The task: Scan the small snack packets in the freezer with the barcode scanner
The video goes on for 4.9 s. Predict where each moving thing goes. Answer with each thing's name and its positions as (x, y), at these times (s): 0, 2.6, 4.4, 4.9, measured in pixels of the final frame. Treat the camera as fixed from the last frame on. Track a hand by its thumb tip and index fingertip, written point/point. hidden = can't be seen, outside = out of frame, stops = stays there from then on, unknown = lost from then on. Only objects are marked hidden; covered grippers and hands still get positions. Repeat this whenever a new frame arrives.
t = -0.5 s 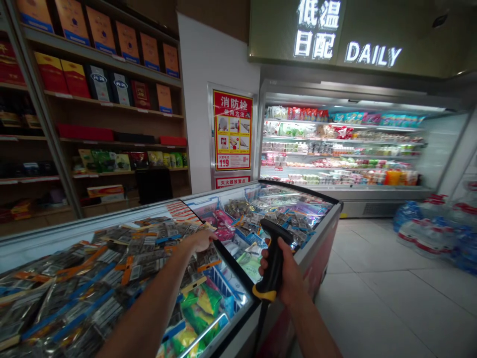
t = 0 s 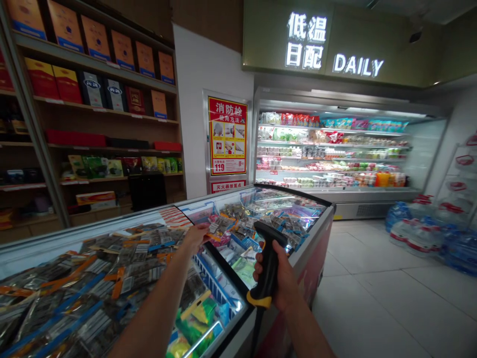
black and yellow barcode scanner: (268, 263) (255, 260) (265, 254) (258, 261)
right hand: (273, 241)/(262, 245) (258, 237)/(248, 243) (269, 235)/(261, 240) (262, 241)/(254, 246)

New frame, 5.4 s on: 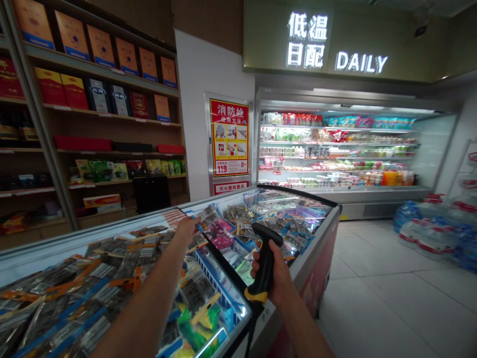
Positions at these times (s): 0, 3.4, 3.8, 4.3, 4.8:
black and yellow barcode scanner: (265, 260) (257, 265) (259, 266) (255, 262) (247, 259)
orange-edged snack packet: hidden (198, 289) (205, 285) (213, 238) (221, 235)
right hand: (270, 240)/(260, 245) (258, 243)/(252, 250) (259, 244)/(253, 250) (256, 240)/(249, 246) (248, 237)/(241, 245)

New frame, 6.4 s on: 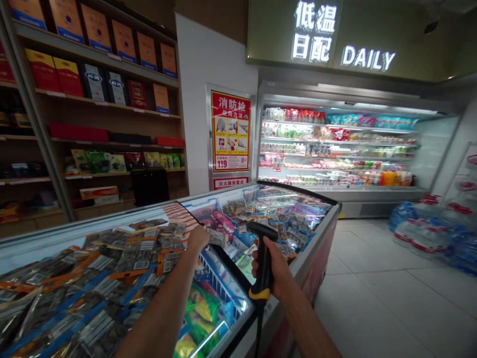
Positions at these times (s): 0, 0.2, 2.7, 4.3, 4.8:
black and yellow barcode scanner: (262, 259) (261, 256) (253, 256) (271, 250) (270, 254)
right hand: (264, 236)/(257, 243) (264, 234)/(255, 241) (256, 234)/(246, 242) (276, 232)/(266, 237) (273, 235)/(265, 240)

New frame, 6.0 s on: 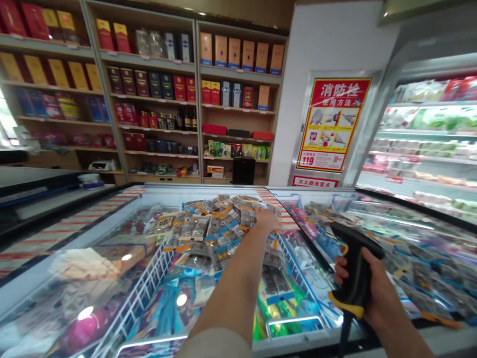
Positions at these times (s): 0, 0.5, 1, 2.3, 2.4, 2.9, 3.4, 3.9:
black and yellow barcode scanner: (356, 268) (368, 268) (383, 267) (404, 276) (406, 279) (395, 280) (394, 281) (381, 271)
small clear snack packet: hidden (277, 213) hidden (335, 231) hidden hidden hidden hidden
small dark snack packet: hidden hidden hidden hidden hidden hidden (308, 230) (319, 231)
left hand: (282, 228)/(274, 216) (275, 199)/(272, 198) unknown

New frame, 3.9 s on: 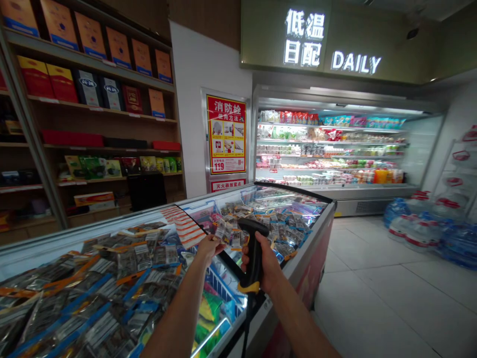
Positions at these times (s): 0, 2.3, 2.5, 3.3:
black and yellow barcode scanner: (253, 254) (255, 256) (244, 253) (242, 258)
left hand: (220, 241)/(219, 239) (206, 219)/(207, 218) unknown
right hand: (257, 233)/(248, 240) (256, 234)/(248, 241) (247, 232)/(239, 241) (246, 236)/(239, 246)

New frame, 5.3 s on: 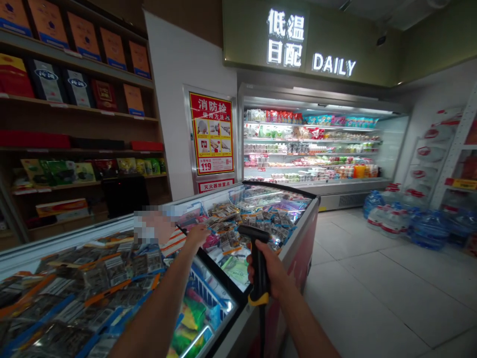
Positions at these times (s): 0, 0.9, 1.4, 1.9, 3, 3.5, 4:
black and yellow barcode scanner: (258, 263) (236, 275) (229, 271) (239, 269) stops
left hand: (212, 232)/(210, 230) (190, 246)/(185, 243) outside/(148, 326) (164, 284)/(166, 269) (207, 235)/(205, 226) (206, 236)/(205, 226) (208, 238)/(209, 228)
right hand: (257, 240)/(249, 247) (233, 251)/(227, 257) (227, 250)/(220, 255) (235, 248)/(229, 253) (241, 244)/(231, 251) (238, 244)/(229, 251) (239, 239)/(229, 247)

